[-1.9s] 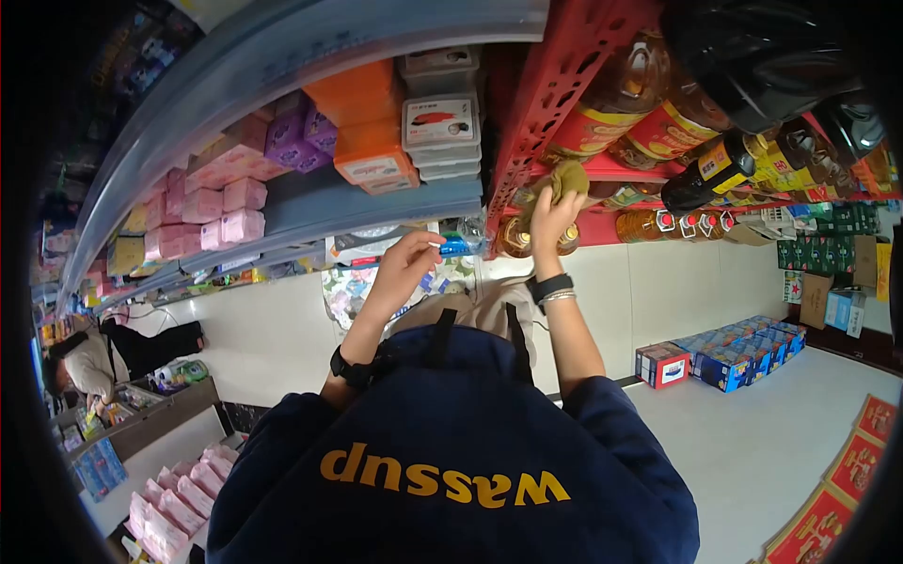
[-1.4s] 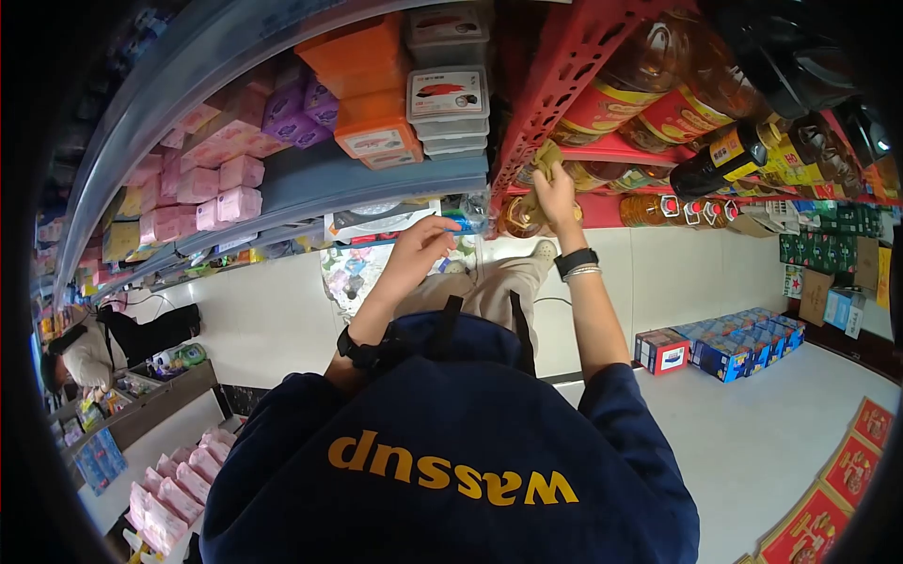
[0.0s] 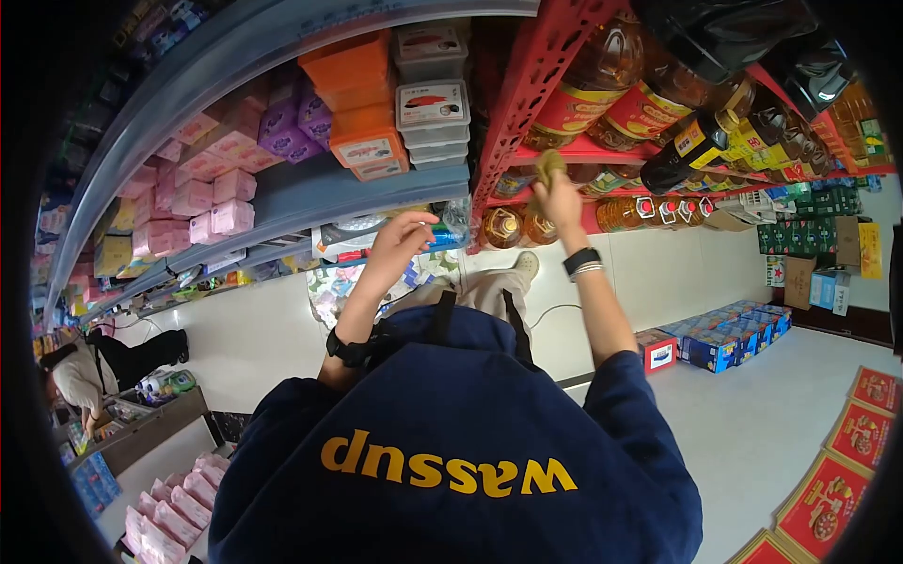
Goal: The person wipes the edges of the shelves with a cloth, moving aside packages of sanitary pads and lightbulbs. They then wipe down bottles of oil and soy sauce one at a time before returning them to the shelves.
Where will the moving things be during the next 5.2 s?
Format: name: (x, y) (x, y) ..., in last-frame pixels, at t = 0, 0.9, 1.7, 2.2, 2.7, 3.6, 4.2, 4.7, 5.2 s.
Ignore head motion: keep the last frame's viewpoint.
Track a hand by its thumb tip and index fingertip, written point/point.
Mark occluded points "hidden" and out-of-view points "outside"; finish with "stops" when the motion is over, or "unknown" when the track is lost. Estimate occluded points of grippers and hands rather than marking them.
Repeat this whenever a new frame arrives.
olive-green cleaning cloth: (549, 168) (499, 180) (546, 105) (494, 114) (492, 223) (507, 249) (520, 258) (482, 218) (483, 209)
left hand: (426, 229)/(436, 220) (408, 241)/(415, 234) (408, 231)/(415, 222) (384, 234)/(392, 223) (422, 236)/(430, 230) (444, 249)/(453, 247) (480, 238)/(485, 240) (470, 255)/(475, 255) (475, 255)/(481, 255)
right hand: (538, 184)/(551, 177) (488, 199)/(502, 181) (506, 103)/(559, 72) (481, 113)/(511, 96) (492, 218)/(503, 208) (529, 233)/(515, 228) (536, 244)/(524, 239) (495, 206)/(486, 206) (487, 202)/(486, 194)

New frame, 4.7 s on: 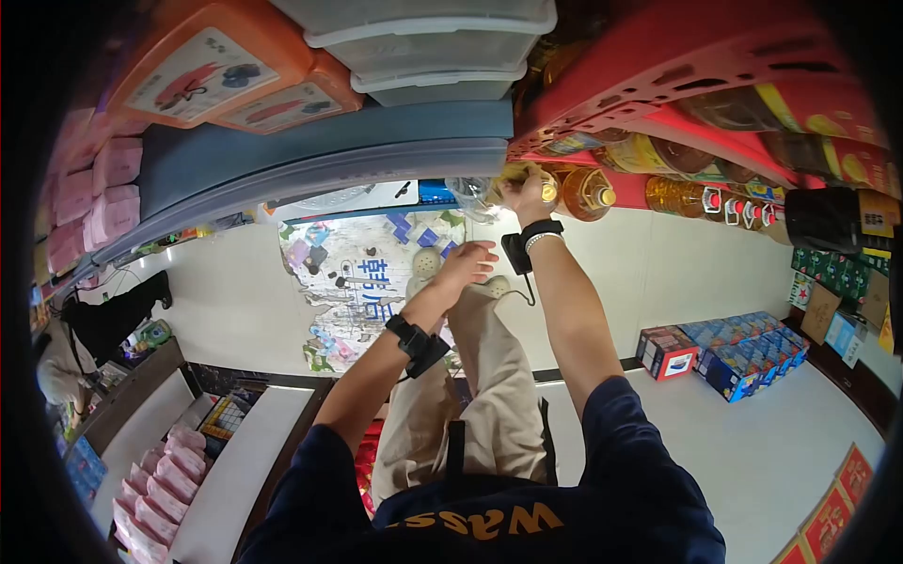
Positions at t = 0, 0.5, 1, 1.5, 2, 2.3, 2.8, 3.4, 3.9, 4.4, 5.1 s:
olive-green cleaning cloth: (508, 178) (512, 167) (544, 159) (521, 157) (551, 144) (666, 153) (663, 136) (707, 184) (609, 133) hidden (784, 146)
left hand: (484, 249)/(493, 245) (492, 250)/(502, 248) (516, 215)/(525, 205) (487, 229)/(494, 219) (510, 249)/(524, 237) (511, 263)/(525, 253) (506, 251)/(518, 238) (499, 251)/(511, 234) (496, 248)/(515, 235) (493, 286)/(508, 267) (487, 286)/(503, 267)
right hand: (531, 163)/(517, 160) (521, 157)/(520, 144) (579, 145)/(567, 129) (544, 137)/(532, 121) (572, 152)/(565, 151) (734, 185)/(712, 161) (609, 121)/(652, 121) (646, 171)/(699, 162) (545, 156)/(606, 98) unknown

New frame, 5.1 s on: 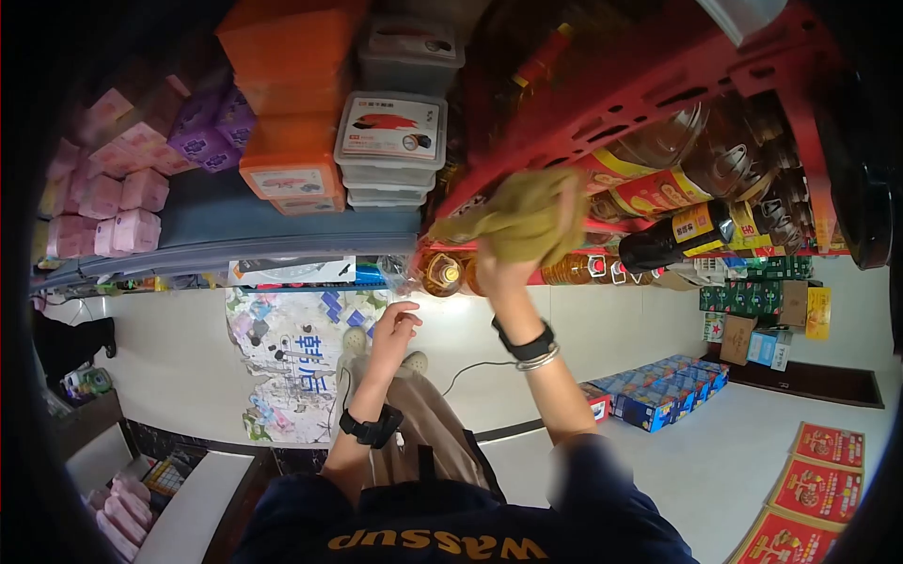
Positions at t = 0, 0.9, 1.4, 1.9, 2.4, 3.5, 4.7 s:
olive-green cleaning cloth: (525, 214) (492, 225) (660, 199) (550, 238) (553, 235) (499, 232) (516, 236)
left hand: (408, 319)/(416, 308) (427, 317)/(434, 306) (417, 326)/(426, 314) (398, 334)/(406, 322) (439, 329)/(447, 319) (483, 262)/(473, 235) (507, 265)/(499, 230)
right hand: (476, 222)/(519, 192) (466, 226)/(482, 205) (657, 205)/(667, 191) (552, 242)/(563, 247) (564, 225)/(576, 235) (492, 246)/(507, 258) (497, 258)/(512, 258)

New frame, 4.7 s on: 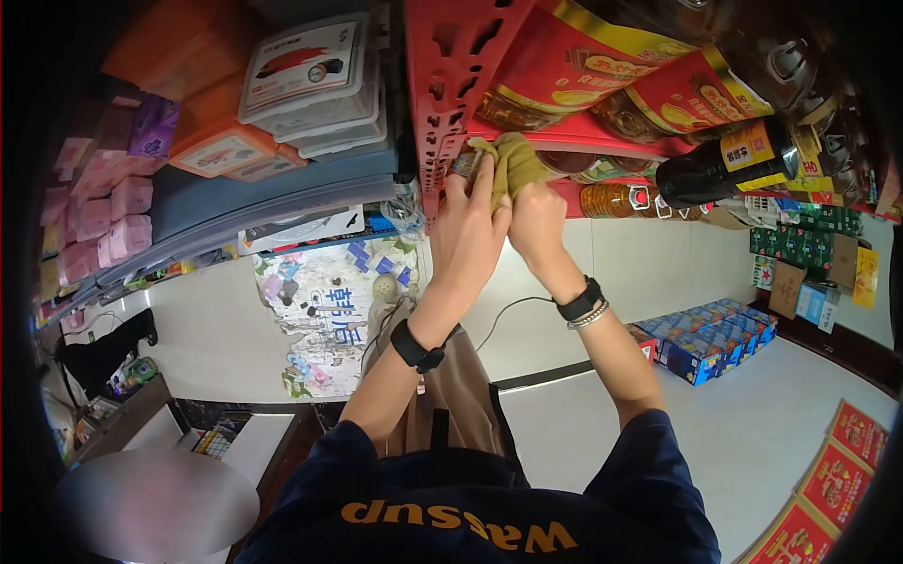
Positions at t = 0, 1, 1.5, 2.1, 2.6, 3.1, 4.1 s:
olive-green cleaning cloth: (514, 164) (548, 165) (533, 167) (600, 173) (607, 177) (618, 178) (614, 182)
left hand: (501, 202)/(486, 158) (534, 213)/(521, 172) (515, 219)/(495, 183) (531, 256)/(534, 239) (514, 272)/(518, 256) (510, 289)/(513, 276) (506, 297)/(510, 284)
right hand: (496, 192)/(515, 191) (535, 177)/(551, 192) (522, 181)/(538, 192) (595, 179)/(608, 191) (608, 181)/(622, 186) (628, 176)/(634, 196) (624, 176)/(632, 193)

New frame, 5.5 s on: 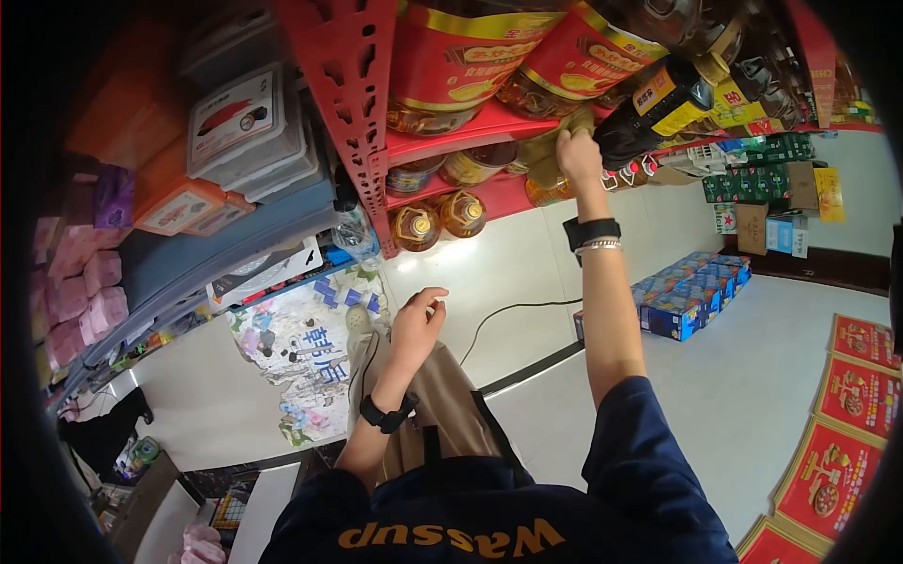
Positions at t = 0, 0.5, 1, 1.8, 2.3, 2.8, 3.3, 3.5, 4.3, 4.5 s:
olive-green cleaning cloth: (553, 147) (565, 133) (523, 140) (449, 201) (392, 411) (557, 453) (692, 358) (673, 322) hidden hidden
left hand: (441, 306)/(443, 294) (443, 314)/(445, 300) (425, 313)/(428, 300) (379, 332)/(380, 311) (351, 431)/(352, 417) (580, 500)/(586, 489) (715, 329)/(715, 317) (660, 305)/(651, 283) unknown
right hand: (563, 130)/(572, 139) (567, 127)/(579, 136) (499, 157)/(509, 170) (454, 199)/(470, 203) (392, 426)/(395, 398) (569, 407)/(538, 389) (696, 355)/(688, 348) (691, 309)/(686, 285) unknown

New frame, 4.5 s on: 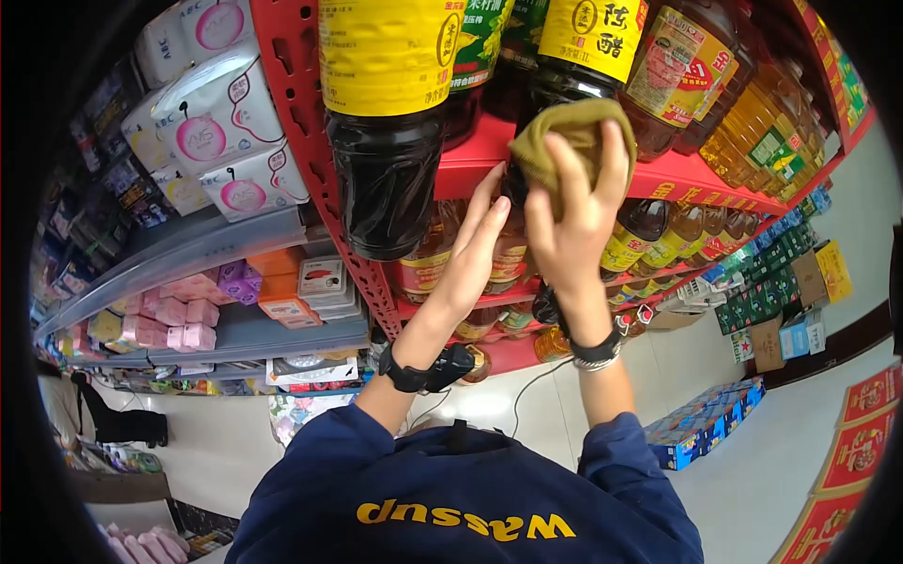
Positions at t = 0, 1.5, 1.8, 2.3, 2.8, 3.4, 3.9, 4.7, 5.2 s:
olive-green cleaning cloth: (571, 141) (403, 203) (399, 262) (469, 208) (496, 205) (500, 295) (458, 295) (461, 302) (398, 338)
left hand: (497, 197)/(505, 168) (331, 213)/(386, 191) (328, 219)/(382, 202) (347, 265)/(375, 246) (342, 320)/(353, 308) (344, 349)/(355, 338) unknown
right hand: (540, 185)/(553, 136) (418, 113)/(510, 47) (386, 250)/(437, 201) (431, 210)/(427, 186) (448, 218)/(473, 193) (513, 293)/(534, 271) (451, 301)/(462, 281) (455, 316)/(452, 298) (415, 333)/(407, 315)

